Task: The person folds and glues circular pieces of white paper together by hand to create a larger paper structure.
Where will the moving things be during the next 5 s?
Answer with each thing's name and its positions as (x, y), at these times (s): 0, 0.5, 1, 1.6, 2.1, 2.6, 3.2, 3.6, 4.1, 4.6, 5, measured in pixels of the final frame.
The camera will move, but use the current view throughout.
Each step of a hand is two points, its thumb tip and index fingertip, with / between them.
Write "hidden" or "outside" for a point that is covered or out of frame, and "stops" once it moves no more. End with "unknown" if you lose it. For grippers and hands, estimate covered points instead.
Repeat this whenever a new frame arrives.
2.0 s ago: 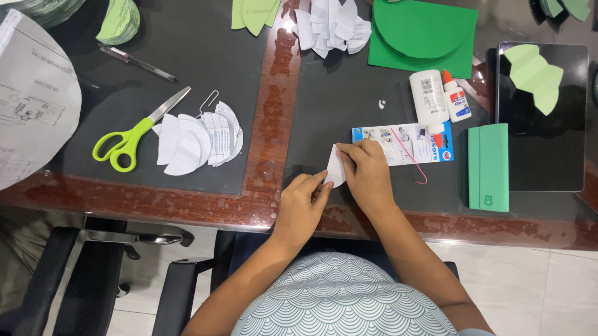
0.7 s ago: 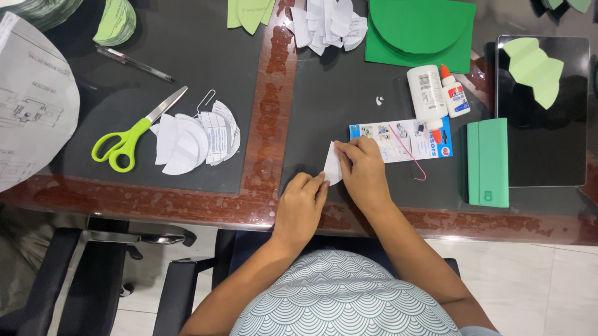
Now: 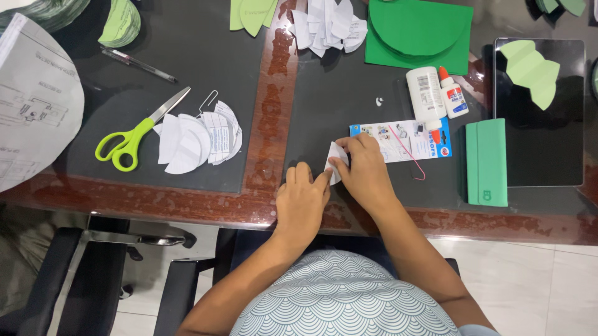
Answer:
white folded paper semicircle: (335, 162) (335, 163) (334, 169) (353, 183) (367, 199) (368, 205) (374, 193) (374, 195) stops
left hand: (327, 186)/(329, 170) (325, 185)/(328, 171) (326, 183)/(328, 172) (350, 184)/(347, 166) (357, 203)/(361, 191) (361, 209)/(365, 196) (355, 202)/(355, 186) (354, 204)/(356, 189) stops
right hand: (332, 159)/(339, 145) (333, 156)/(339, 140) (335, 158)/(341, 151) (358, 182)/(363, 161) (370, 203)/(371, 192) (375, 204)/(373, 198) (387, 190)/(388, 177) (383, 189)/(382, 183) stops

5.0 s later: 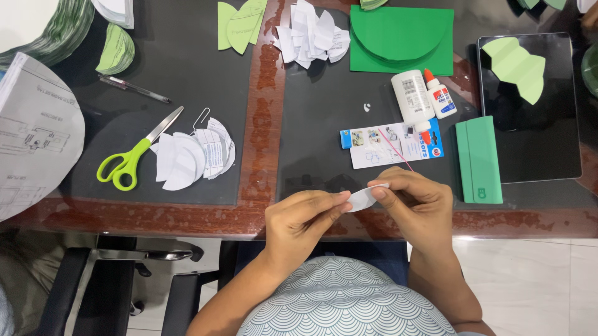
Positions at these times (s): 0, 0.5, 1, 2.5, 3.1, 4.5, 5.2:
white folded paper semicircle: (363, 198) (362, 196) (361, 194) (334, 177) (370, 175) (366, 176) (366, 171)
pink straightened paper clip: (398, 152) (398, 152) (398, 152) hidden (400, 148) (395, 159) (391, 165)
left hand: (345, 208)/(346, 193) (344, 207)/(342, 189) (338, 203)/(338, 191) (324, 173)/(329, 172) (360, 179)/(358, 173) stops
right hand: (372, 190)/(372, 185) (374, 189)/(374, 183) (377, 184)/(378, 180) (335, 192)/(347, 161) (405, 165)/(411, 158) (405, 182)/(401, 172) (398, 187)/(397, 175)

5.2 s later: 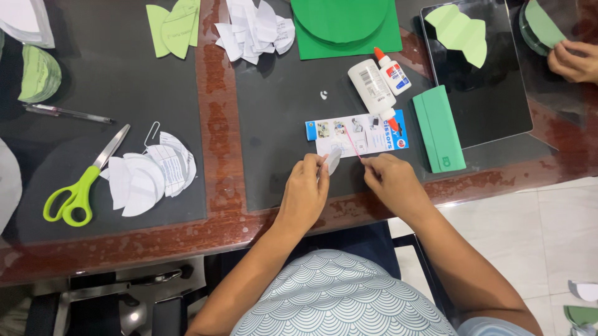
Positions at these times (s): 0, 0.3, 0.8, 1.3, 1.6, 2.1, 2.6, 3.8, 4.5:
white folded paper semicircle: (332, 161) (332, 161) (328, 160) (315, 159) (318, 158) (319, 157) (321, 157) (313, 156) (314, 158)
pink straightened paper clip: (356, 150) (357, 157) (376, 169) (371, 148) (360, 147) (359, 154) (378, 150) (331, 147) (330, 148)
left hand: (327, 166)/(322, 163) (327, 165)/(321, 163) (324, 162)/(319, 161) (309, 158)/(309, 159) (312, 158)/(311, 160) (314, 157)/(311, 160) (315, 157)/(313, 161) (306, 157)/(313, 147) (306, 158)/(315, 149)
right hand: (367, 171)/(365, 159) (370, 177)/(366, 166) (391, 182)/(387, 171) (390, 156)/(392, 154) (377, 155)/(378, 152) (377, 165)/(376, 160) (399, 159)/(400, 154) (356, 150)/(358, 144) (354, 148)/(355, 143)

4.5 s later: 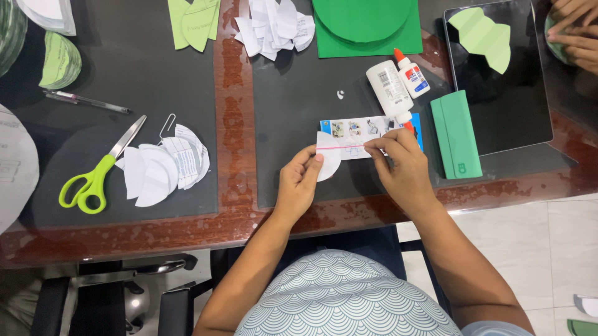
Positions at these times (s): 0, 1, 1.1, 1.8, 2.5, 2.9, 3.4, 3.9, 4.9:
white folded paper semicircle: (328, 156) (329, 156) (329, 156) (319, 146) (319, 147) (319, 148) (320, 148) (319, 148) (288, 149)
pink straightened paper clip: (345, 147) (356, 148) (359, 149) (345, 154) (338, 153) (338, 152) (340, 154) (353, 153) (371, 147)
left hand: (320, 155)/(329, 148) (320, 156)/(329, 148) (320, 156)/(328, 148) (306, 149)/(318, 140) (305, 149)/(319, 141) (305, 148)/(320, 142) (307, 150)/(320, 142) (306, 150)/(320, 142) (272, 153)/(288, 143)
right hand: (369, 148)/(371, 144) (385, 153)/(383, 146) (388, 153)/(386, 146) (372, 155)/(371, 150) (364, 154)/(362, 148) (363, 153)/(361, 148) (370, 157)/(364, 150) (386, 155)/(381, 149) (384, 155)/(387, 149)

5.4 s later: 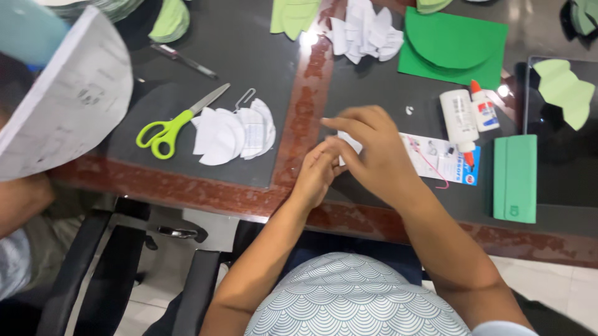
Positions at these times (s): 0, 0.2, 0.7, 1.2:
white folded paper semicircle: (349, 145) (349, 141) (358, 149) (352, 164)
left hand: (336, 146)/(350, 138) (330, 144)/(350, 136) (328, 139)/(356, 139) (264, 132)/(334, 120)
right hand: (336, 144)/(330, 124) (348, 112)/(346, 102) (368, 132)/(371, 132) (329, 162)/(335, 118)

